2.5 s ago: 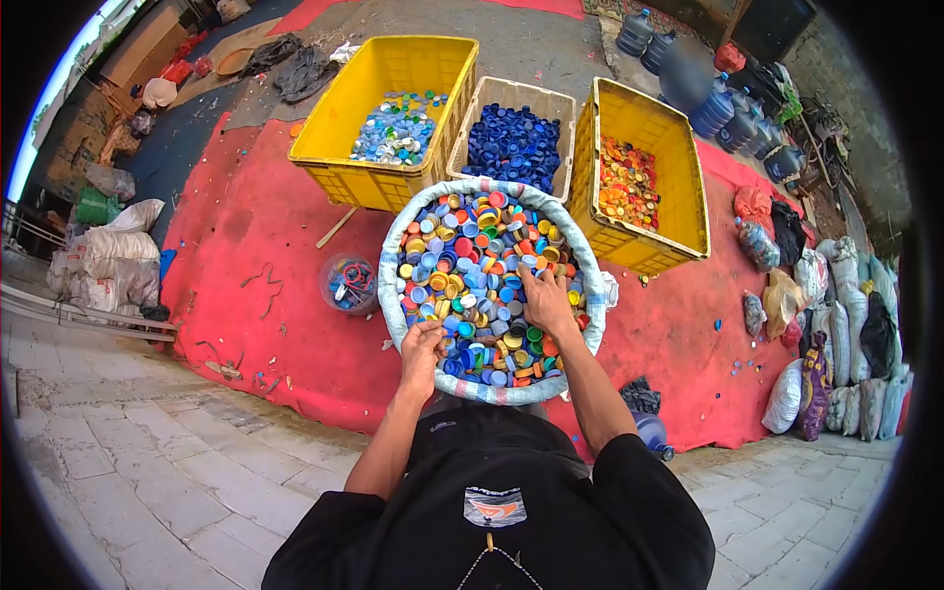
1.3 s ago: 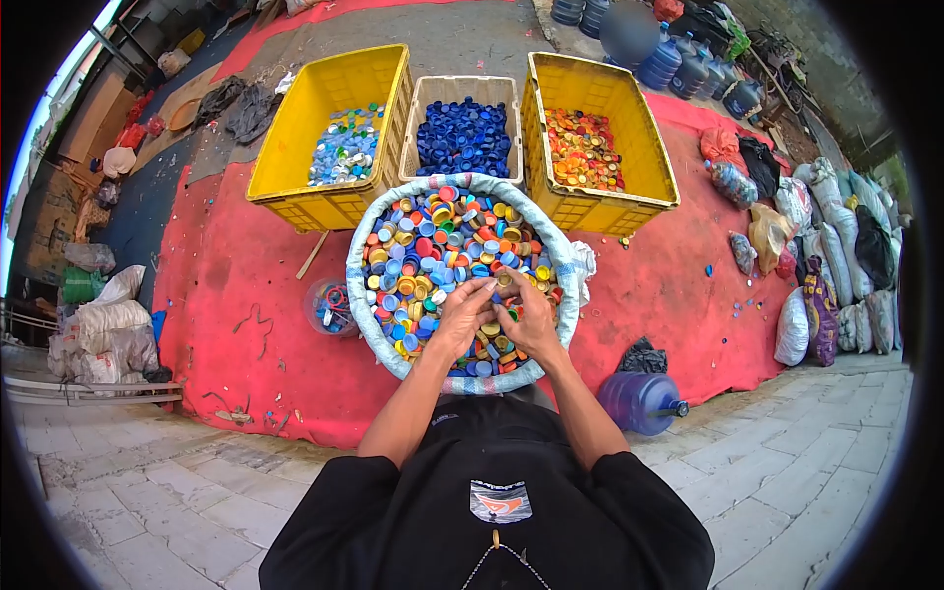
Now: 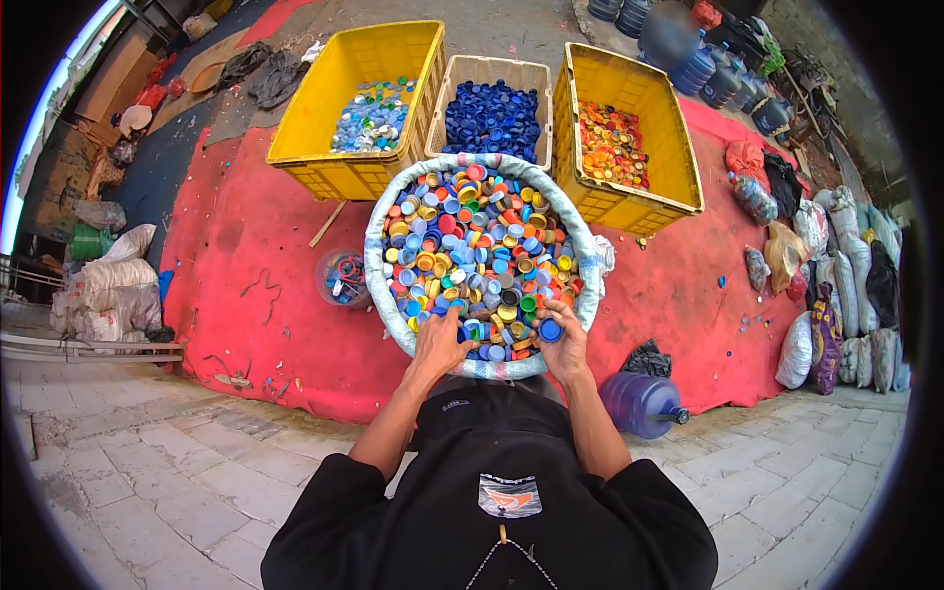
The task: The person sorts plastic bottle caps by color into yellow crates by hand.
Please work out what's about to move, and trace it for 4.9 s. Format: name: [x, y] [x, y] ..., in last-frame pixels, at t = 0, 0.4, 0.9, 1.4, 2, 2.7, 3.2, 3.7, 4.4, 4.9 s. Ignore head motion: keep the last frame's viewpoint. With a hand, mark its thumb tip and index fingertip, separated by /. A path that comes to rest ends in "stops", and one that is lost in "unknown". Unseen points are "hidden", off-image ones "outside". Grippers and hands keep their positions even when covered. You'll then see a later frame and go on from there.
handful of dark blue bottle caps: [550, 329] [506, 336] [455, 343] [500, 310] [515, 314] [509, 318] [516, 301] hidden hidden hidden
handful of dark blue bottle caps: hidden [426, 317] [408, 345] hidden hidden [438, 324] [461, 285] hidden hidden hidden
left hand: [473, 343]/[459, 308] [417, 306]/[426, 300] [415, 323]/[411, 319] [441, 344]/[440, 332] [439, 346]/[439, 335] [443, 309]/[447, 302] [462, 298]/[467, 267] [462, 110]/[456, 111] [429, 303]/[425, 298] [439, 307]/[436, 302]
right hand: [557, 314]/[549, 303] [482, 352]/[472, 328] [468, 358]/[454, 339] [492, 316]/[485, 297] [517, 311]/[505, 295] [519, 324]/[500, 298] [519, 321]/[510, 278] [526, 131]/[549, 125] [477, 293]/[480, 263] [472, 286]/[481, 253]

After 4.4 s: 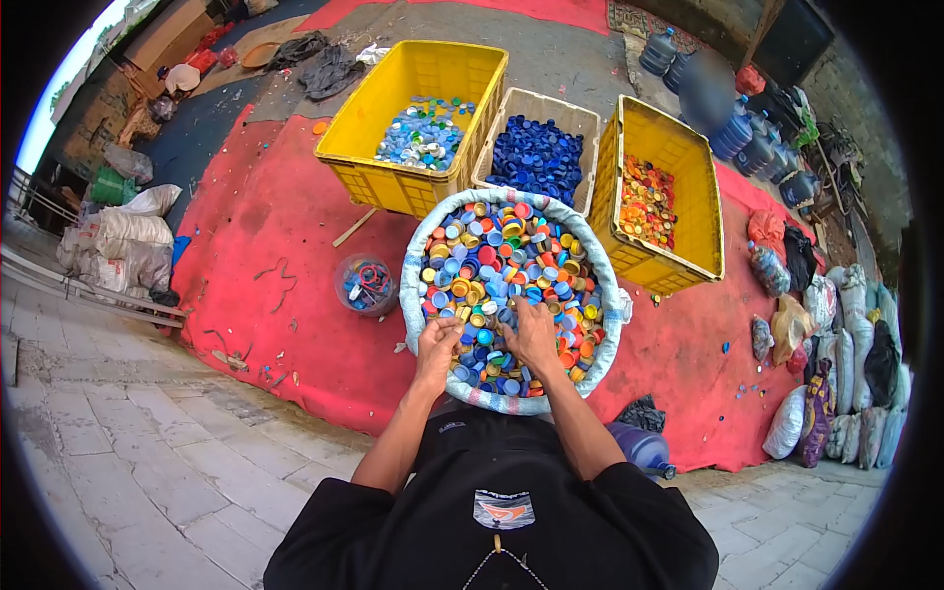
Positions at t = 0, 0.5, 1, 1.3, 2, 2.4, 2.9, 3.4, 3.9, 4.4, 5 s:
handful of pale blue bottle caps: hidden hidden hidden [564, 347] [559, 347] [562, 347] [566, 348] [569, 348] [566, 361] [544, 348] [472, 236]
handful of pale blue bottle caps: hidden hidden hidden hidden hidden [473, 325] [475, 345] [490, 331] [503, 317] [477, 333] [424, 219]
left hand: [462, 329]/[458, 323] [471, 334]/[468, 329] [494, 327]/[491, 307] [499, 323]/[503, 300] [499, 306]/[503, 289] [472, 324]/[479, 307] [488, 338]/[484, 332] [517, 331]/[506, 311] [514, 317]/[504, 310] [474, 312]/[486, 314] [420, 222]/[430, 206]
right hand: [507, 327]/[516, 299] [503, 320]/[518, 289] [572, 329]/[573, 327] [568, 341]/[568, 333] [560, 338]/[554, 335] [524, 336]/[529, 312] [521, 331]/[526, 310] [580, 339]/[566, 330] [570, 359]/[561, 344] [543, 368]/[539, 328] [472, 251]/[466, 229]

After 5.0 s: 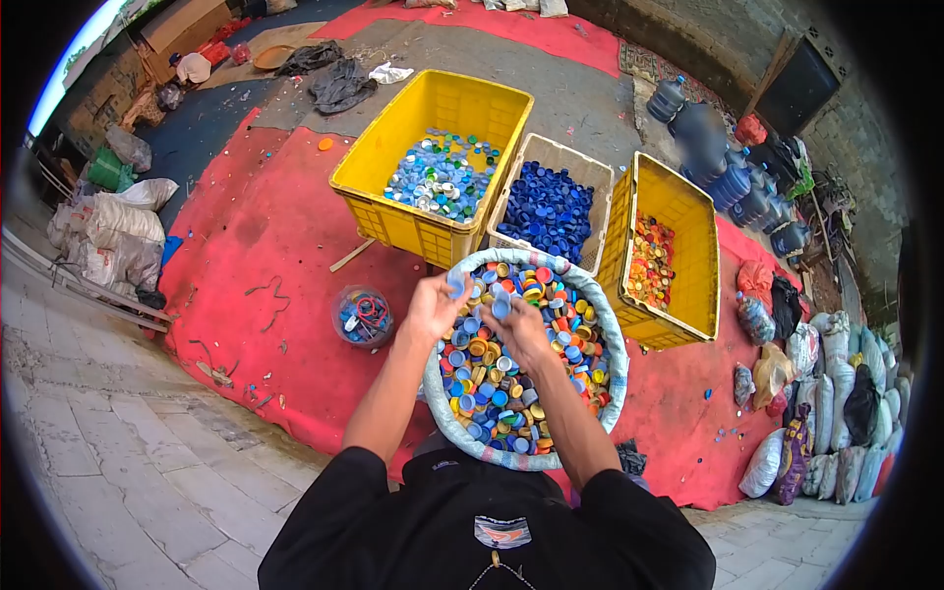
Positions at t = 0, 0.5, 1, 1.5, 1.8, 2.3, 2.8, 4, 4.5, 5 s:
handful of orange bottle caps: hidden hidden hidden hidden hidden hidden [593, 431] hidden [613, 433] [610, 441]
handful of orange bottle caps: hidden hidden hidden hidden hidden hidden hidden [519, 420] [544, 419] [570, 418]
left hand: [452, 287]/[462, 270] [428, 279]/[440, 274] [485, 364]/[482, 359] [493, 393]/[488, 387] [493, 400]/[490, 394] [520, 370]/[516, 358] [540, 345]/[537, 327] [529, 393]/[528, 395] [571, 406]/[567, 391] [575, 403]/[571, 397]
right hand: [500, 320]/[494, 295] [521, 347]/[527, 322] [567, 421]/[569, 408] [546, 391]/[554, 373] [534, 380]/[543, 360] [579, 391]/[576, 379] [603, 423]/[598, 415] [575, 407]/[586, 399] [618, 430]/[613, 416] [617, 444]/[614, 424]

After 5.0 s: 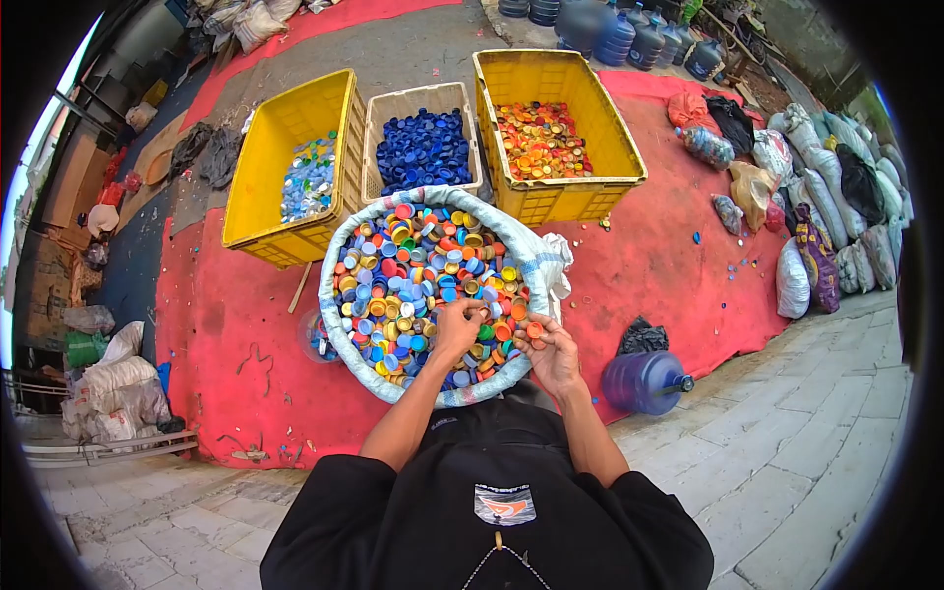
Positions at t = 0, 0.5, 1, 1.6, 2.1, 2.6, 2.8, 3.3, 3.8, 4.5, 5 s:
handful of orange bottle caps: [535, 335] [547, 301] [574, 302] hidden hidden hidden hidden hidden hidden hidden hidden
handful of orange bottle caps: [470, 331] [494, 317] [536, 288] hidden hidden hidden hidden hidden hidden hidden hidden
handful of light blue bottle caps: hidden hidden hidden hidden hidden hidden hidden [512, 306] [508, 327] [503, 332] [489, 328]
left hand: [486, 313]/[481, 308] [489, 303]/[500, 295] [540, 272]/[546, 272] [428, 161]/[447, 168] [380, 336]/[383, 333] [403, 355]/[402, 354] [414, 343]/[412, 339] [440, 295]/[438, 274] [455, 304]/[461, 269] [460, 300]/[467, 274] [412, 296]/[420, 291]
right hand: [543, 334]/[532, 314] [549, 322]/[548, 282] [573, 312]/[573, 288] [570, 200]/[578, 192] [470, 295]/[465, 277] [446, 285]/[445, 264] [446, 284]/[445, 265] [516, 292]/[508, 283] [508, 316]/[503, 305] [501, 325]/[496, 310] [486, 316]/[482, 308]

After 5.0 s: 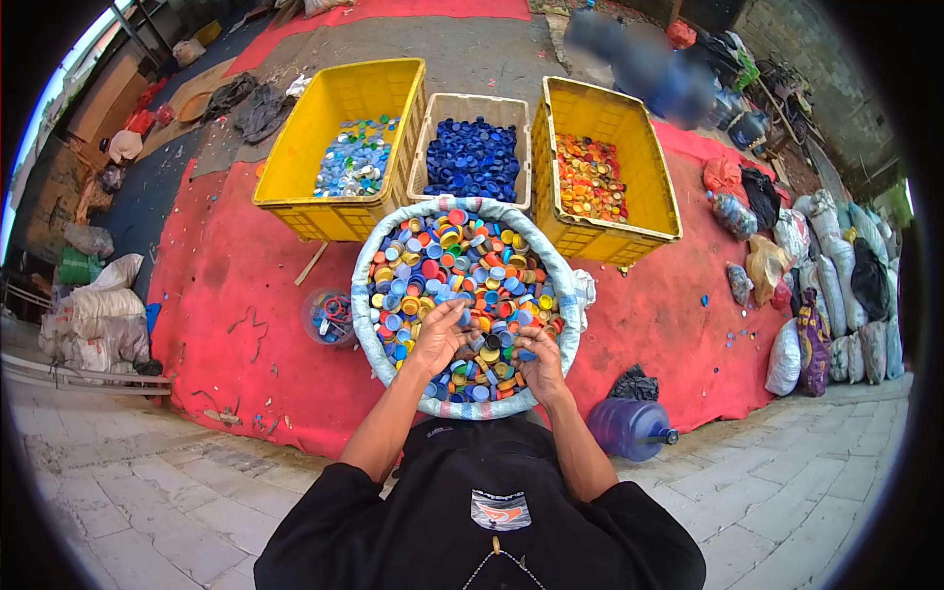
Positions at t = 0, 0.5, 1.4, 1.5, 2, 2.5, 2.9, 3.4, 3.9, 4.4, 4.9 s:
handful of light blue bottle caps: [525, 351] [510, 340] [484, 319] [492, 329] [506, 351] [498, 356] [490, 351] [446, 341] [381, 229] hidden hidden
handful of light blue and white bottle caps: [463, 317] [406, 361] [404, 337] [410, 327] [413, 327] [416, 327] [418, 326] [399, 339] [340, 228] hidden hidden
left hand: [460, 305]/[467, 302] [398, 347]/[405, 341] [404, 314]/[413, 314] [411, 302]/[416, 302] [435, 298]/[423, 279] [447, 302]/[431, 290] [412, 302]/[433, 299] [381, 318]/[403, 310] [312, 213]/[343, 207] [309, 259]/[327, 257] [385, 337]/[388, 339]
right hand: [526, 340]/[522, 331] [456, 315]/[464, 300] [489, 308]/[479, 303] [502, 317]/[492, 313] [517, 342]/[509, 337] [505, 348]/[496, 343] [496, 343]/[487, 336] [449, 341]/[437, 326] [387, 229]/[376, 220] [441, 265]/[447, 246] [460, 314]/[459, 302]

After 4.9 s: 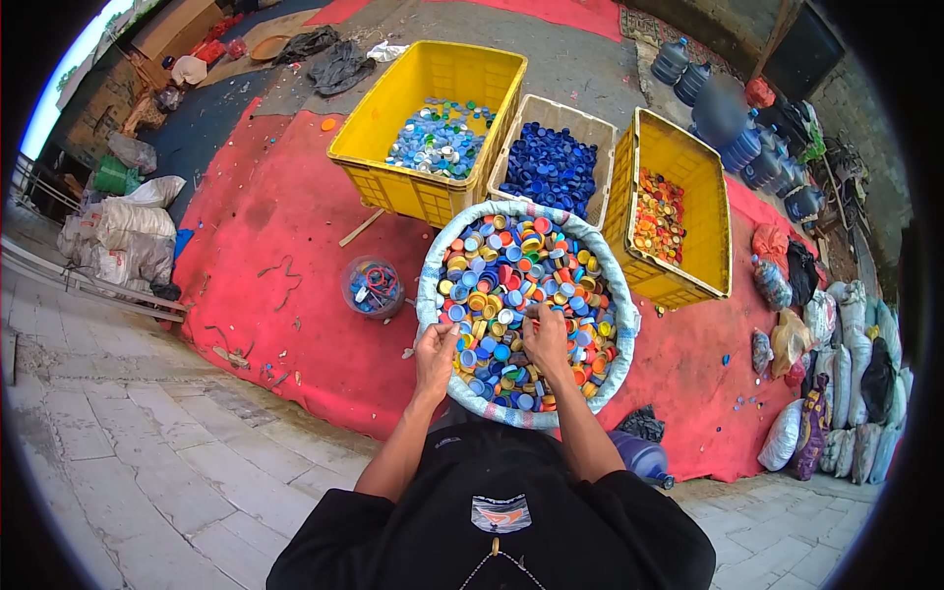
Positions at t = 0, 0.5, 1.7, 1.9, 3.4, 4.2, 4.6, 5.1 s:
handful of dark blue bottle caps: hidden hidden [515, 347] [493, 348] [492, 355] hidden hidden hidden
handful of dark blue bottle caps: hidden hidden [527, 344] [556, 358] hidden [584, 387] [579, 395] [579, 394]
left hand: [456, 328]/[457, 330] [447, 348]/[447, 349] [508, 339]/[510, 339] [485, 340]/[492, 334] [494, 335]/[513, 332] [520, 395]/[514, 400] [523, 395]/[520, 380] [522, 403]/[513, 388]
right hand: [530, 322]/[531, 310] [498, 279]/[500, 259] [517, 360]/[527, 332] [564, 357]/[554, 344] [549, 407]/[540, 398] [588, 379]/[584, 366] [582, 390]/[578, 375] [582, 390]/[577, 374]

